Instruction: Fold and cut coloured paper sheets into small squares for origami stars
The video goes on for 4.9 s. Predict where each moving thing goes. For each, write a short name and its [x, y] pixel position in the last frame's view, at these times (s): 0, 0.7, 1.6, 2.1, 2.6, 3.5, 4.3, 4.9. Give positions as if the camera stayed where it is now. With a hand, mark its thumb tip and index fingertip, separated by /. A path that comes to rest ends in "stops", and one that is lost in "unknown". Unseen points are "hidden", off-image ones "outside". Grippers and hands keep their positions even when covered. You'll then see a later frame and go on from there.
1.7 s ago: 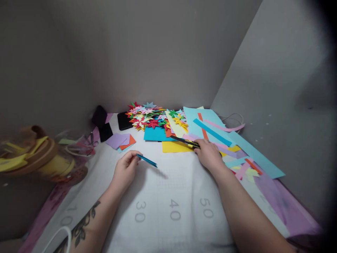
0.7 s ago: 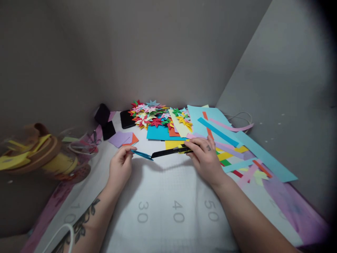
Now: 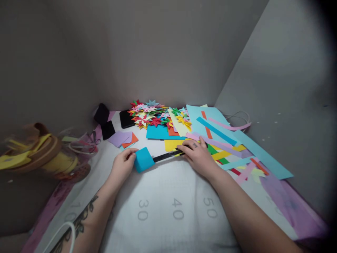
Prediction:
folded blue paper: [144, 160] [148, 168] [147, 170] [147, 171] stops
black and yellow utility knife: [177, 153] [169, 162] [167, 163] [167, 165] [168, 166] [170, 166] [171, 169] [171, 171]
left hand: [135, 154]/[139, 153] [145, 162]/[153, 165] [149, 162]/[154, 162] [152, 163]/[153, 163] [152, 162]/[152, 163] [145, 164]/[150, 164] [147, 165]/[149, 167] [147, 165]/[149, 168]
right hand: [186, 152]/[177, 149] [173, 162]/[162, 160] [168, 166]/[165, 161] [165, 169]/[159, 162] [164, 171]/[161, 162] [167, 172]/[163, 163] [168, 174]/[165, 165] [167, 176]/[163, 168]

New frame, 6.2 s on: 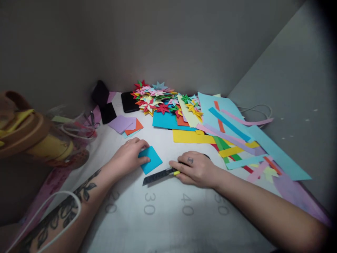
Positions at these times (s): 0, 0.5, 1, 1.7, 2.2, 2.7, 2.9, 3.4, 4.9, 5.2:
folded blue paper: [150, 160] [150, 142] [146, 151] stops
black and yellow utility knife: [178, 169] [180, 163] [186, 151] [185, 151] [177, 151] [169, 151] [168, 151] [167, 152] [170, 154] [170, 155]
left hand: [147, 158]/[149, 149] [147, 144]/[146, 147] [147, 151]/[143, 157] [141, 146]/[141, 152] [146, 149]/[152, 150] [150, 148]/[152, 151] [149, 148]/[152, 151] [150, 148]/[151, 151] [146, 161]/[151, 151] [147, 157]/[150, 153]
right hand: [178, 173]/[171, 163] [179, 168]/[173, 157] [185, 155]/[181, 146] [181, 154]/[178, 145] [172, 155]/[170, 147] [163, 155]/[163, 148] [162, 155]/[162, 149] [160, 155]/[161, 149] [164, 157]/[164, 151] [163, 159]/[163, 151]

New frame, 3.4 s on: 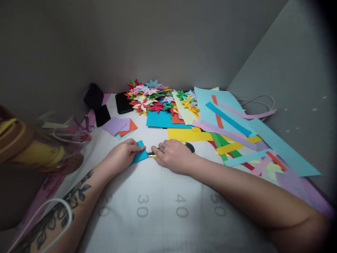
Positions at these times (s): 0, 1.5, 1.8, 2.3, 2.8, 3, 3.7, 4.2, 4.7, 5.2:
black and yellow utility knife: [161, 153] [162, 155] [161, 157] [162, 158] [162, 158] [162, 160] [166, 165] [165, 168] [160, 181] [202, 138]
left hand: [142, 149]/[145, 152] [140, 162]/[146, 152] [141, 159]/[145, 154] [138, 154]/[145, 154] [137, 155]/[146, 154] [138, 155]/[145, 155] [139, 155]/[146, 154] [139, 155]/[145, 154] [136, 155]/[146, 153] [133, 154]/[135, 144]
right hand: [154, 156]/[155, 150] [158, 158]/[158, 151] [157, 159]/[157, 151] [158, 160]/[157, 151] [158, 161]/[157, 152] [158, 162]/[157, 153] [161, 165]/[160, 157] [159, 168]/[157, 159] [160, 180]/[157, 170] [196, 138]/[193, 131]

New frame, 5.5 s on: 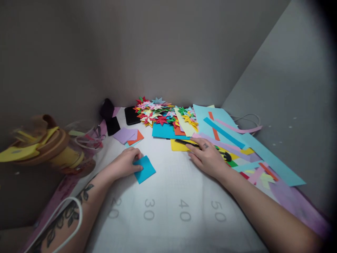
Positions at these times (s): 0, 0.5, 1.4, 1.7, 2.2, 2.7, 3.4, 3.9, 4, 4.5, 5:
folded blue paper: [144, 169] [156, 158] [160, 163] [159, 163] [161, 166] [162, 170] [164, 168] [165, 166] [165, 167] [166, 169] [163, 169]
left hand: [140, 167]/[139, 162] [155, 155]/[152, 155] [160, 158]/[151, 146] [163, 163]/[147, 141] [166, 168]/[148, 141] [161, 168]/[156, 144] [166, 174]/[158, 145] [169, 179]/[158, 143] [169, 180]/[157, 142] [170, 185]/[157, 145] [169, 182]/[155, 145]
right hand: [191, 154]/[187, 147] [168, 172]/[169, 165] [172, 169]/[169, 168] [171, 171]/[169, 168] [168, 174]/[171, 177] [171, 175]/[172, 178] [165, 187]/[166, 164] [169, 179]/[167, 163] stops

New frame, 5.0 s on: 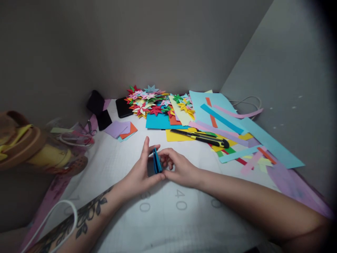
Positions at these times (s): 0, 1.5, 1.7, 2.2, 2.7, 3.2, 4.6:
folded blue paper: [157, 162] [150, 154] [145, 147] [119, 131] [122, 130] [128, 134] [171, 142]
stack of purple, orange and pale blue paper squares: [120, 130] [120, 130] [120, 130] [120, 130] [120, 130] [132, 132] [165, 139]
left hand: [163, 174]/[146, 138] [156, 157]/[138, 134] [135, 139]/[139, 137] [112, 120]/[124, 120] [122, 126]/[112, 121] [125, 136]/[117, 131] [170, 147]/[157, 127]
right hand: [165, 173]/[159, 156] [162, 170]/[161, 154] [165, 154]/[166, 145] [164, 159]/[158, 150] [163, 163]/[155, 153] [163, 164]/[156, 155] [174, 145]/[176, 130]

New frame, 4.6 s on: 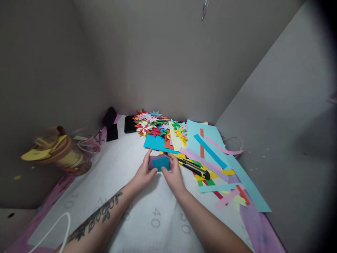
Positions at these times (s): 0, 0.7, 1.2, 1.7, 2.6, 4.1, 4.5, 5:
folded blue paper: [161, 164] [152, 167] [150, 167] [152, 167] [158, 169] [124, 146] [127, 146] [130, 144]
black and yellow utility knife: [188, 164] [188, 164] [188, 164] [188, 164] [188, 164] [188, 164] [186, 162] [191, 156]
stack of purple, orange and pale blue paper squares: [158, 159] [152, 163] [147, 164] [152, 162] hidden hidden hidden hidden
left hand: [158, 168]/[152, 149] [152, 171]/[144, 150] [149, 160]/[145, 152] [137, 154]/[143, 150] [152, 162]/[155, 156] [122, 146]/[122, 143] [125, 149]/[129, 148] [136, 149]/[134, 144]
right hand: [163, 167]/[168, 154] [152, 171]/[155, 156] [153, 171]/[148, 162] [152, 170]/[155, 157] [157, 168]/[152, 165] [159, 173]/[156, 171] [186, 164]/[182, 161] [196, 162]/[194, 155]

